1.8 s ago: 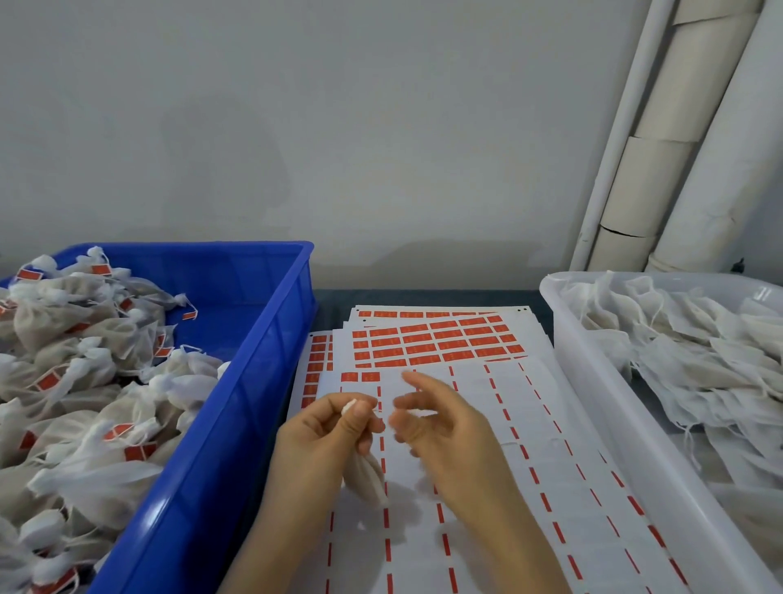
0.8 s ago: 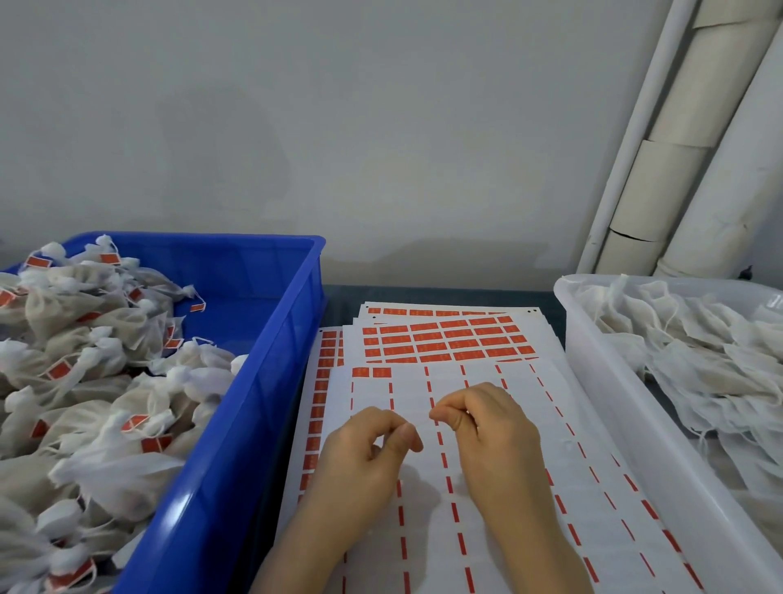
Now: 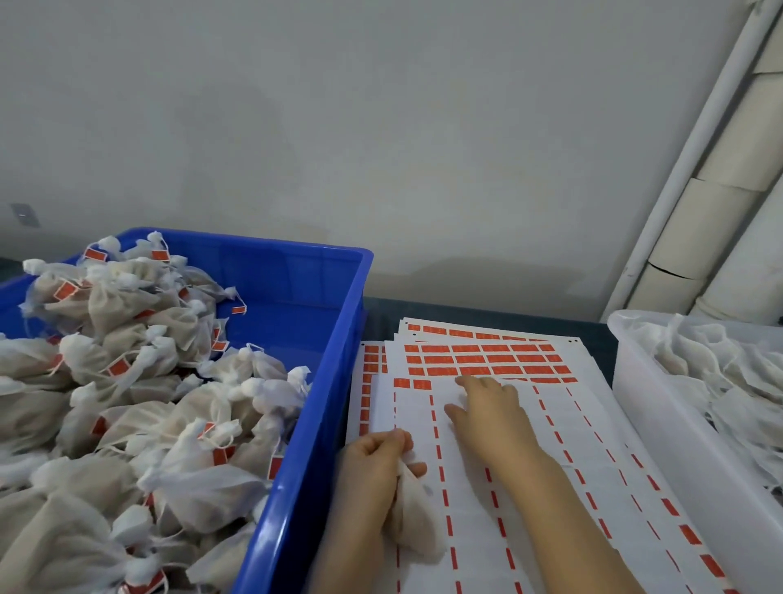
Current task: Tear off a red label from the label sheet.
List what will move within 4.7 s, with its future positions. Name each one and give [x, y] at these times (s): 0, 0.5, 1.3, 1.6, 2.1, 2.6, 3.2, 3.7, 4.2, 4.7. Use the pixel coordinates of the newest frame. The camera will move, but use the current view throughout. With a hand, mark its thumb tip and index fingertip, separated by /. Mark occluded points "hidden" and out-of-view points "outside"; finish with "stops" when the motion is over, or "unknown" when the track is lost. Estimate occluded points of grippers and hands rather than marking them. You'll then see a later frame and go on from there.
small white drawstring bag: [415, 512] [413, 505] [414, 456] [418, 459] [423, 463] [426, 464] [429, 466] [427, 466] [417, 464] [419, 466]
red label: [412, 383] [412, 383] [445, 379] [454, 383] [462, 386] [461, 389] [462, 390] [466, 390] [475, 397] [529, 383]
nearly empty label sheet: [520, 492] [535, 490] [546, 496] [544, 498] [546, 497] [544, 496] [547, 498] [550, 499] [545, 505] [534, 508]
left hand: [410, 430]/[411, 437] [402, 416]/[406, 418] [420, 397]/[426, 392] [430, 406]/[441, 402] [437, 412]/[432, 403] [436, 412]/[438, 409] [437, 413]/[436, 408] [433, 410]/[440, 408] [417, 398]/[420, 398] [413, 395]/[417, 392]
right hand: [441, 396]/[455, 366] [396, 395]/[408, 351] [434, 405]/[449, 378] [431, 410]/[438, 384] [441, 400]/[450, 398] [445, 403]/[449, 404] [447, 402]/[452, 403] [453, 411]/[452, 401] [482, 397]/[480, 399] [541, 386]/[529, 382]

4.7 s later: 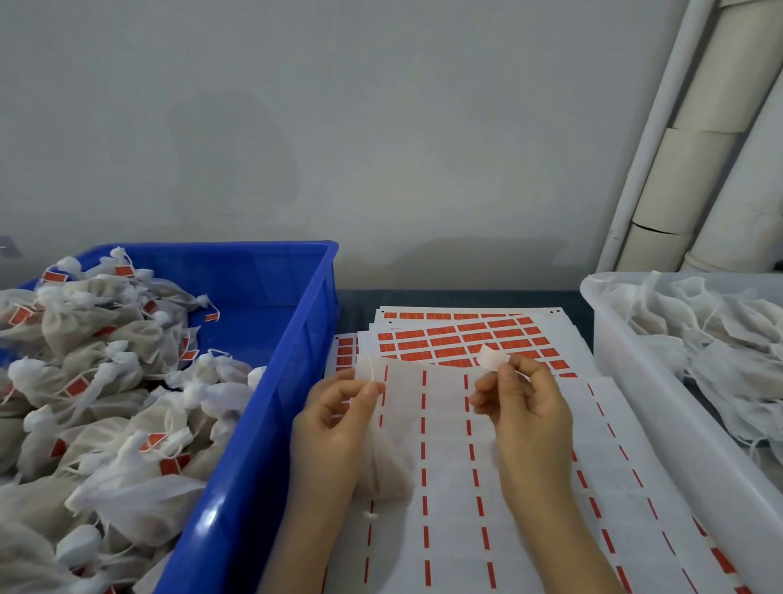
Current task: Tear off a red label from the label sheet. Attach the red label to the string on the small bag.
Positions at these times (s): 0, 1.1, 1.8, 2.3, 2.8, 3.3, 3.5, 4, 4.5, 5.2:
small white drawstring bag: [383, 456] [421, 469] [424, 479] [430, 484] [428, 484] [428, 487] [424, 486] [426, 483] stops
red label: [492, 359] [426, 388] [424, 389] [428, 392] [416, 395] [430, 403] [434, 408] [429, 400] [420, 388] [427, 389]
nearly empty label sheet: [502, 487] [512, 504] stops
left hand: [373, 384]/[377, 380] [414, 399]/[424, 380] [419, 402]/[432, 382] [442, 412]/[445, 388] [423, 402]/[431, 393] [432, 398]/[400, 376] [421, 406]/[424, 402] [420, 405]/[426, 396] [418, 401]/[422, 385] [416, 399]/[419, 386]
right hand: [503, 360]/[491, 358] [422, 387]/[429, 372] [420, 382]/[438, 367] [424, 384]/[438, 368] [421, 383]/[427, 382] [430, 377]/[437, 387] [434, 377]/[434, 387] [434, 371]/[435, 385] [424, 385]/[425, 366] [428, 379]/[455, 340]

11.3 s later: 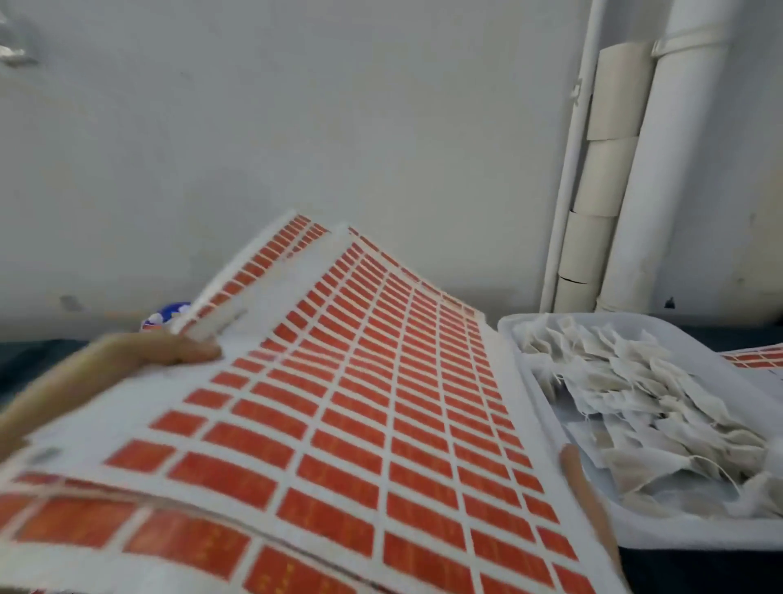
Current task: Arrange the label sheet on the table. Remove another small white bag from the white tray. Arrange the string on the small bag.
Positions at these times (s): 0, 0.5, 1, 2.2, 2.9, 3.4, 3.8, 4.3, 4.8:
stack of red label sheets: hidden hidden [438, 494] [435, 445] stops
small white drawstring bag: hidden hidden hidden [552, 368] [545, 361] [575, 334] [500, 320] [399, 403] [406, 415]

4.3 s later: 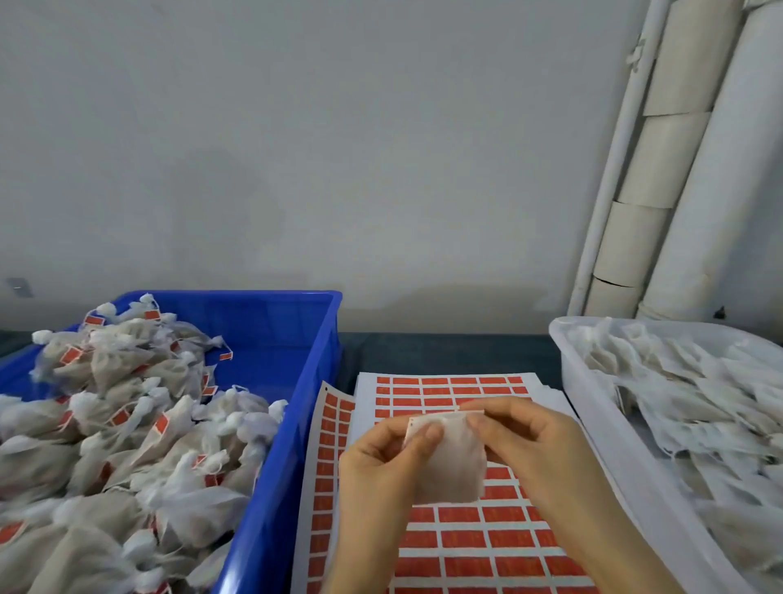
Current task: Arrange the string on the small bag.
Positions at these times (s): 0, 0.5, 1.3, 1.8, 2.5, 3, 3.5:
small white drawstring bag: [447, 458] [452, 472] [463, 514] [461, 552] [479, 518] [478, 510] [474, 513]
left hand: [447, 432]/[444, 409] [436, 430]/[428, 410] [498, 464]/[501, 457] [484, 462]/[513, 506] [482, 452]/[469, 431] [476, 456]/[510, 485] [448, 468]/[464, 511]
right hand: [467, 409]/[475, 411] [492, 417]/[487, 414] [473, 403]/[477, 417] [516, 372]/[503, 389] [503, 381]/[496, 393] [534, 473]/[524, 474] [485, 447]/[475, 426]

